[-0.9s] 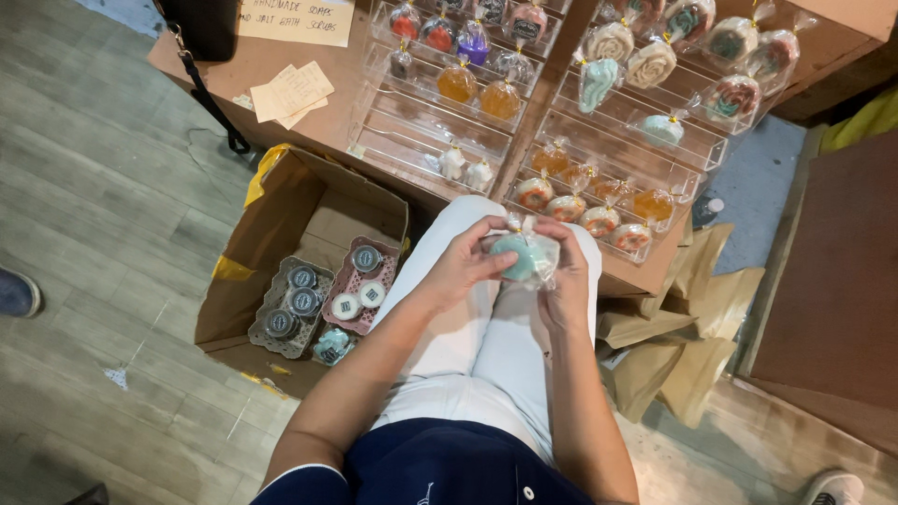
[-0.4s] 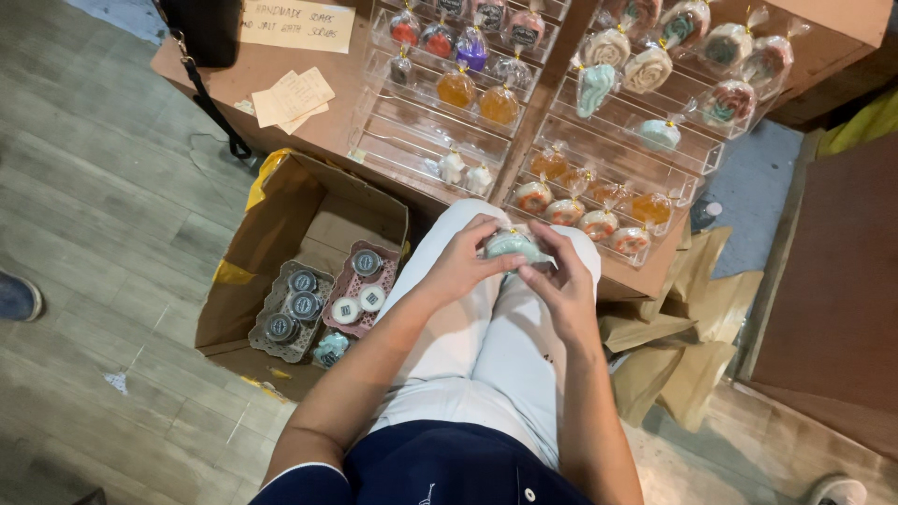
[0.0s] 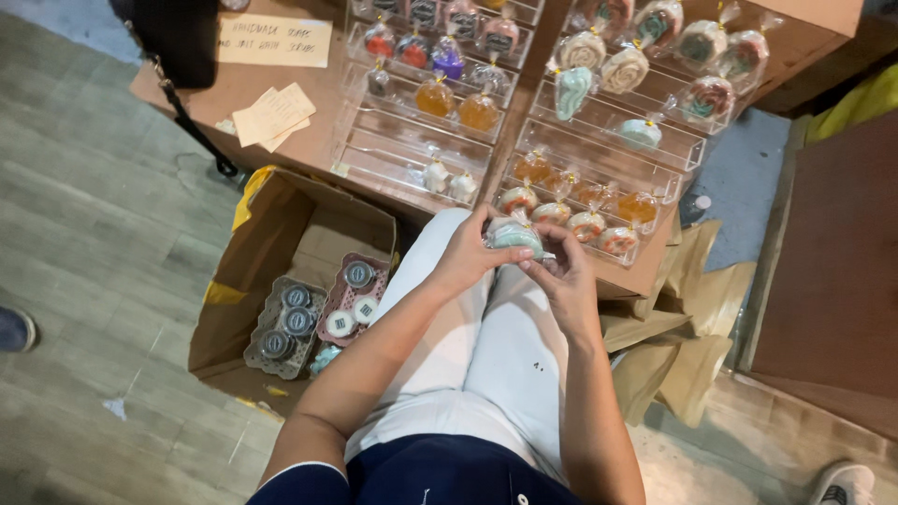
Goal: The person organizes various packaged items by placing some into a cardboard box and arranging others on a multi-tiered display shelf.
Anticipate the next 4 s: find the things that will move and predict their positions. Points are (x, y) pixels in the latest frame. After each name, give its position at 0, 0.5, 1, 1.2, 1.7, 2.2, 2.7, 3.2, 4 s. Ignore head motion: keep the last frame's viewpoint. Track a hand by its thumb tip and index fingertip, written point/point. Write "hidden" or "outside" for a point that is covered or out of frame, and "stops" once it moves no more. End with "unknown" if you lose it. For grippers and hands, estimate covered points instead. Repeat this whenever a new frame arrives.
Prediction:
round mint-green wrapped soap: (514, 237) (562, 217) (612, 187) (630, 180) (728, 135) (722, 118) (700, 124) (696, 125) (632, 133)
pale blue wrapped soap: (638, 133) (638, 133) (638, 133) (638, 133) (638, 133) (642, 127) (638, 123) (647, 119) (598, 119)
crumpled white tissue: hidden (526, 203) (575, 180) (584, 174) hidden hidden hidden hidden (366, 209)
left hand: (531, 263)/(507, 236) (544, 217)/(538, 204) (586, 199)/(589, 182) (600, 191)/(594, 180) (662, 133)/(655, 117) (652, 133)/(653, 113) (642, 129)/(641, 113) (633, 133)/(627, 121) (363, 219)/(361, 216)
right hand: (516, 270)/(535, 235) (557, 237)/(571, 215) (599, 211)/(607, 196) (619, 206)/(625, 193) (710, 162)/(738, 141) (705, 147)/(720, 116) (688, 151)/(692, 122) (700, 156)/(704, 129) (369, 237)/(363, 214)

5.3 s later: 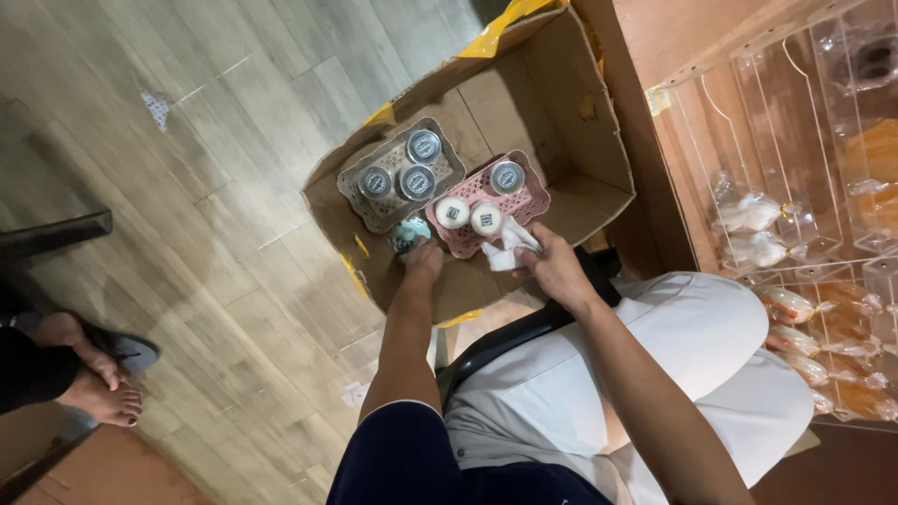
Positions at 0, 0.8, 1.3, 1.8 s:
elongated mint-green wrapped soap: (411, 233) (472, 272) (574, 291) (782, 366)
crumpled white tissue: (508, 244) (526, 237) (596, 239) (870, 341)
left hand: (440, 261)/(442, 261) (475, 303)/(486, 273) (577, 290)/(575, 220) (761, 367)/(786, 337)
right hand: (518, 257)/(514, 250) (531, 239)/(520, 228) (589, 266)/(573, 234) (857, 363)/(858, 349)

